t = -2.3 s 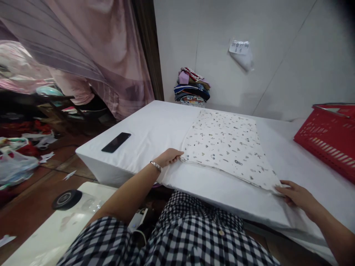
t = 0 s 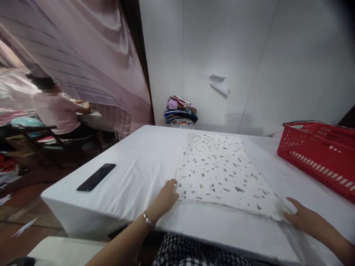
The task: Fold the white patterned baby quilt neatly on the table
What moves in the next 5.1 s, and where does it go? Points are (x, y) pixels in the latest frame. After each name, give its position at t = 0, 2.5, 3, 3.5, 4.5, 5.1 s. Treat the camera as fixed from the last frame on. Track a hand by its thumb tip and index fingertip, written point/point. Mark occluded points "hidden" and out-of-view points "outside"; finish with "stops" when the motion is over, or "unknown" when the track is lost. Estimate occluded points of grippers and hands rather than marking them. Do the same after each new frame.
white patterned baby quilt: (221, 169) hidden (216, 169) (217, 168) (215, 165) (214, 168)

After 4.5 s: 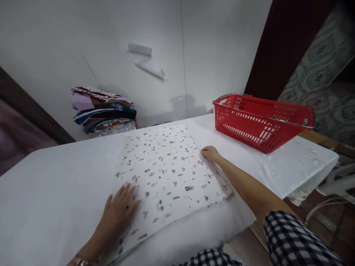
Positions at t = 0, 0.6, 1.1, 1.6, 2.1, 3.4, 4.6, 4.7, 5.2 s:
left hand: (136, 202)/(135, 188) (129, 211)/(128, 196) (128, 212)/(129, 197) unknown
right hand: (204, 153)/(201, 153) (202, 152)/(201, 152) (198, 150)/(199, 151) (194, 146)/(196, 147) (193, 144)/(195, 145) (190, 137)/(191, 138) (191, 140)/(193, 138) (192, 142)/(194, 140) (204, 160)/(205, 157)

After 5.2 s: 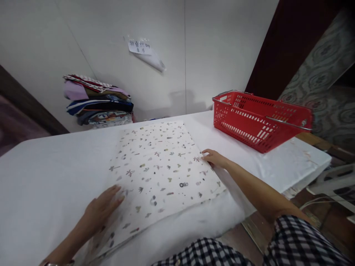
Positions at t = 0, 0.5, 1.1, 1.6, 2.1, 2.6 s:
white patterned baby quilt: (158, 170) (161, 163) stops
left hand: (120, 196)/(122, 188) (205, 173)/(202, 174) (209, 173)/(204, 173) (209, 170)/(204, 170) (208, 172)/(203, 172) (206, 172)/(202, 172)
right hand: (200, 157)/(201, 154) (215, 176)/(214, 171) (208, 187)/(206, 182) (202, 156)/(202, 156) (196, 153)/(196, 153) (198, 155)/(200, 156)

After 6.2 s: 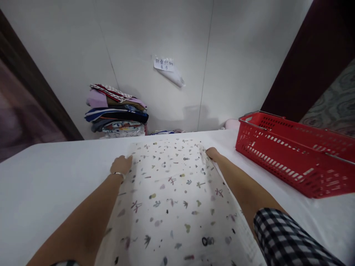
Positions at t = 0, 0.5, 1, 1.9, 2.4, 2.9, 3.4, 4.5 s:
white patterned baby quilt: (172, 196) (172, 195) (172, 193) (171, 190) (171, 189) (171, 192) (172, 203) (173, 210)

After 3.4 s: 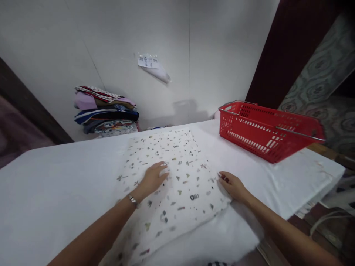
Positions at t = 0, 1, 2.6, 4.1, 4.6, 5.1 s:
left hand: (168, 172)/(167, 168) (215, 191)/(215, 191) (133, 193)/(131, 186) (136, 165)/(132, 161) (137, 160)/(130, 157) (136, 162)/(130, 159)
right hand: (220, 179)/(218, 174) (228, 183)/(223, 181) (212, 161)/(210, 161) (202, 145)/(201, 142) (197, 141)/(197, 139) (204, 151)/(203, 148)

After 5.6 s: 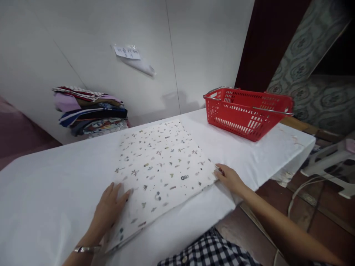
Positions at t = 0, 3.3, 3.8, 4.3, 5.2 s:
white patterned baby quilt: (160, 167) (161, 170) (161, 170) (154, 174) (153, 173)
right hand: (216, 172)/(214, 165) (189, 140)/(191, 138) (188, 139)/(190, 135) (186, 143)/(191, 137) (187, 148)/(194, 139)

